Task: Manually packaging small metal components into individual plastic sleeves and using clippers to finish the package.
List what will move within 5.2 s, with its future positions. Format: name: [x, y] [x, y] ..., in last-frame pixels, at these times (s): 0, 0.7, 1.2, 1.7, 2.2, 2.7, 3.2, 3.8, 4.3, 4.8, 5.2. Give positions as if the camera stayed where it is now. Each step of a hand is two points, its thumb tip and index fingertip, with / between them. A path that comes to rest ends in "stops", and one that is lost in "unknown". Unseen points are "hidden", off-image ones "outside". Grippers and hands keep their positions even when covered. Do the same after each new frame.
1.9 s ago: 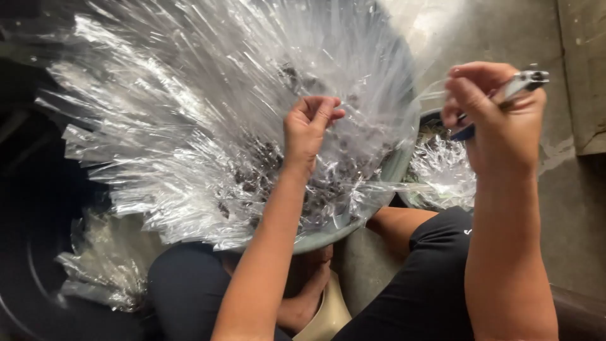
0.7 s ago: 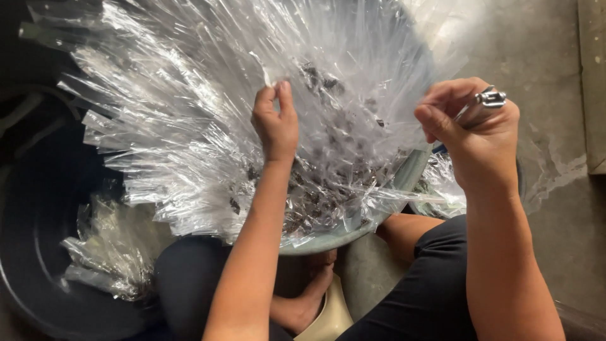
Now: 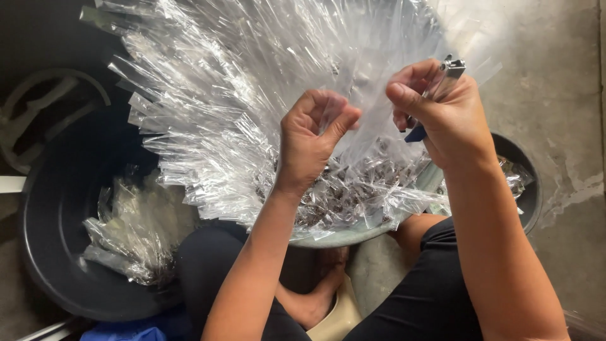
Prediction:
metal stapler with blue tips: [438, 93] [405, 99] [386, 92] [318, 105] [401, 63] [392, 105] [414, 80] [379, 99] [347, 106] [340, 111] [353, 101]
bunch of filled clear plastic sleeves: [369, 128] [346, 140] [321, 161] [289, 161] [170, 203] [149, 235] hidden hidden hidden hidden hidden
bunch of filled clear plastic sleeves: hidden hidden hidden hidden hidden hidden hidden [324, 121] [291, 130] [296, 139] [298, 136]
left hand: [358, 115]/[345, 106] [341, 129]/[363, 131] [334, 137]/[349, 152] [291, 148]/[302, 166] [173, 211]/[183, 206] [175, 251]/[150, 254] [254, 103]/[243, 108] [256, 87]/[255, 81] [276, 118]/[257, 91] [290, 131]/[272, 101] [298, 147]/[288, 107]
right hand: [388, 90]/[397, 95] [361, 114]/[363, 119] [336, 103]/[349, 105] [309, 67]/[288, 100] [380, 29]/[387, 46] [367, 101]/[376, 115] [377, 75]/[379, 77] [337, 103]/[331, 104] [307, 108]/[312, 108] [303, 118]/[306, 117] [312, 113]/[308, 82]

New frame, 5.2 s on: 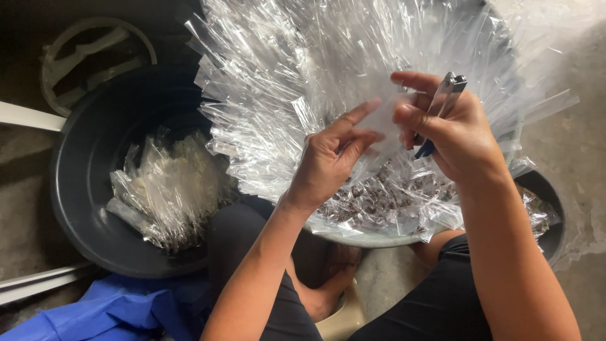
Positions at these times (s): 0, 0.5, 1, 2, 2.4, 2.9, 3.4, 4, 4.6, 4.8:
metal stapler with blue tips: [441, 109] [441, 121] [547, 106] [478, 117] [490, 102] [430, 106] [424, 131] [420, 121] [481, 102] [472, 99]
bunch of filled clear plastic sleeves: [374, 133] [375, 147] [453, 113] [400, 144] [388, 147] [384, 171] [115, 168] hidden hidden hidden
left hand: [373, 143]/[376, 102] [382, 150]/[388, 126] [346, 130]/[342, 115] [398, 149]/[413, 128] [404, 139]/[407, 166] [403, 166]/[400, 180] [131, 182]/[126, 184] [271, 104]/[260, 89] [354, 35]/[364, 19] [382, 55]/[387, 34]
right hand: [398, 113]/[393, 81] [396, 128]/[404, 138] [483, 97]/[496, 96] [429, 120]/[442, 141] [451, 79]/[456, 61] [422, 71]/[419, 108] [412, 136]/[408, 131] [393, 127]/[393, 117] [434, 93]/[432, 89] [423, 94]/[422, 62]

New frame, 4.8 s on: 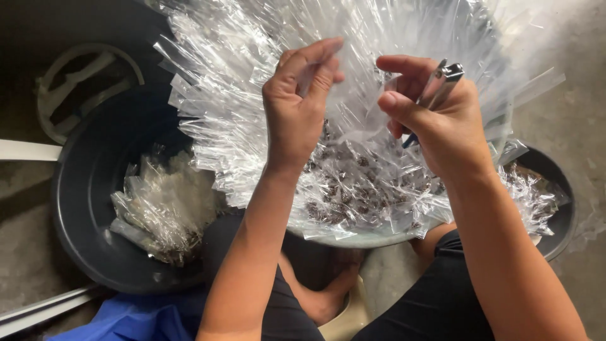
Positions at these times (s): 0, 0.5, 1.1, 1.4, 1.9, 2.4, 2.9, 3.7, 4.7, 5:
metal stapler with blue tips: [434, 99] [433, 97] [451, 81] [492, 73] [564, 64] [461, 84] [437, 91] [426, 88] [445, 79] [460, 75]
bunch of filled clear plastic sleeves: [365, 114] [368, 122] [372, 110] [404, 91] [469, 74] [373, 131] [360, 151] [358, 183] hidden hidden
left hand: [335, 63]/[337, 42] [368, 104]/[355, 76] [346, 83]/[354, 74] [285, 31]/[291, 21] [291, 31]/[292, 34] [361, 98]/[319, 42] [374, 139]/[386, 146] [364, 200]/[352, 215] [298, 53]/[248, 28] [324, 33]/[324, 33]
right hand: [382, 98]/[382, 64] [390, 88]/[396, 89] [396, 82]/[403, 86] [432, 74]/[442, 64] [594, 19]/[582, 11] [394, 95]/[391, 49] [378, 99]/[393, 100] [416, 48]/[417, 80] [411, 73]/[407, 70] [418, 64]/[420, 67]

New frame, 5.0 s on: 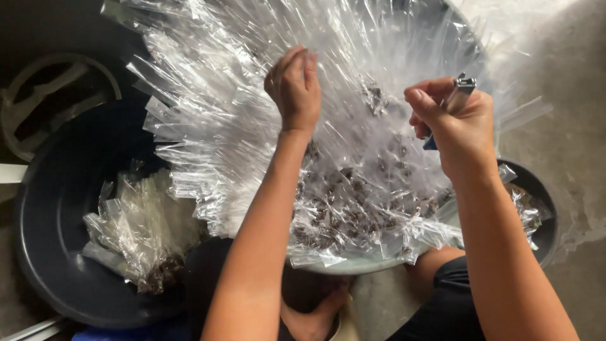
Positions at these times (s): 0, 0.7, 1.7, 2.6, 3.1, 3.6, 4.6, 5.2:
metal stapler with blue tips: [452, 107] [428, 113] [416, 118] [501, 98] [448, 108] [398, 120] [397, 124] [419, 109]
bunch of filled clear plastic sleeves: hidden [355, 136] [349, 153] [399, 118] [362, 154] [339, 167] [152, 233] hidden
left hand: [311, 55]/[312, 54] [349, 140]/[338, 123] [330, 144]/[344, 135] [353, 118]/[301, 37] [375, 147]/[387, 165] [347, 155]/[355, 174] [176, 253]/[159, 247] [313, 103]/[281, 96]
right hand: [410, 93]/[411, 96] [377, 101]/[375, 98] [365, 121]/[370, 125] [436, 98]/[452, 91] [389, 107]/[404, 106] [400, 75]/[359, 101] [370, 122]/[374, 132] [383, 103]/[387, 99]

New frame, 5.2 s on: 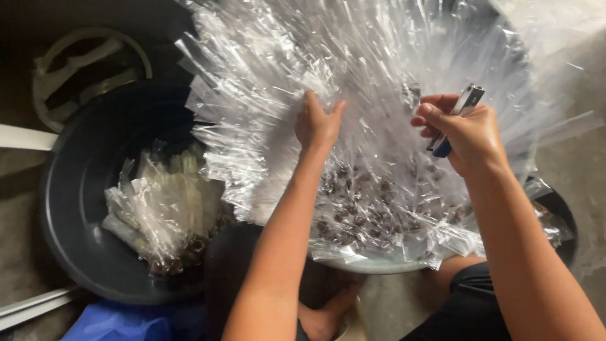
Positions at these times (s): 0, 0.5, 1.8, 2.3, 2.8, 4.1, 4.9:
metal stapler with blue tips: [457, 117] [512, 126] [454, 144] [537, 142] [484, 137] [459, 133] [418, 145]
bunch of filled clear plastic sleeves: hidden [415, 145] [378, 151] [437, 131] [403, 167] [389, 176] [153, 217]
left hand: [342, 102]/[310, 92] [346, 74]/[359, 62] [378, 161]/[388, 142] [361, 132]/[327, 111] [380, 137]/[386, 105] [403, 173]/[404, 185] [180, 239]/[164, 233]
right hand: [420, 108]/[424, 105] [437, 121]/[445, 113] [399, 146]/[413, 164] [471, 129]/[492, 132] [434, 135]/[426, 95] [473, 90]/[438, 123] [395, 154]/[406, 161]

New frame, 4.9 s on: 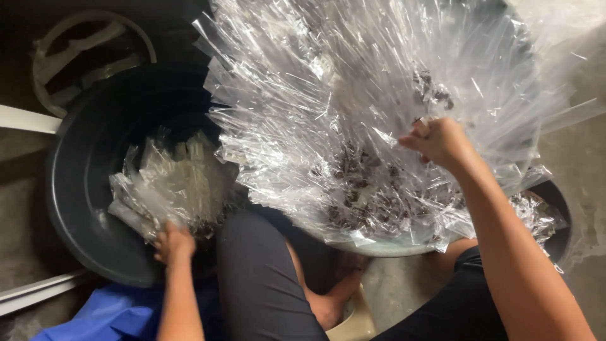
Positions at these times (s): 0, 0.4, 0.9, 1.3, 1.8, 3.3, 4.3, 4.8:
metal stapler with blue tips: [424, 133] [463, 105] [519, 119] [494, 117] [471, 125] [476, 120] [451, 147] [489, 130]
bunch of filled clear plastic sleeves: hidden hidden [442, 111] [418, 141] [407, 143] [402, 141] [399, 167] [411, 160]
left hand: [184, 226]/[168, 221] [272, 202]/[261, 179] [313, 97]/[314, 94] [382, 111]/[384, 94] [393, 144]/[397, 95] [385, 165]/[409, 115] [330, 115]/[363, 65] [424, 166]/[429, 137]
right hand: [402, 142]/[412, 149] [422, 109]/[438, 90] [465, 95]/[467, 93] [441, 112]/[440, 74] [441, 122]/[414, 97] [442, 114]/[440, 112] [401, 160]/[395, 141] [434, 131]/[436, 124]

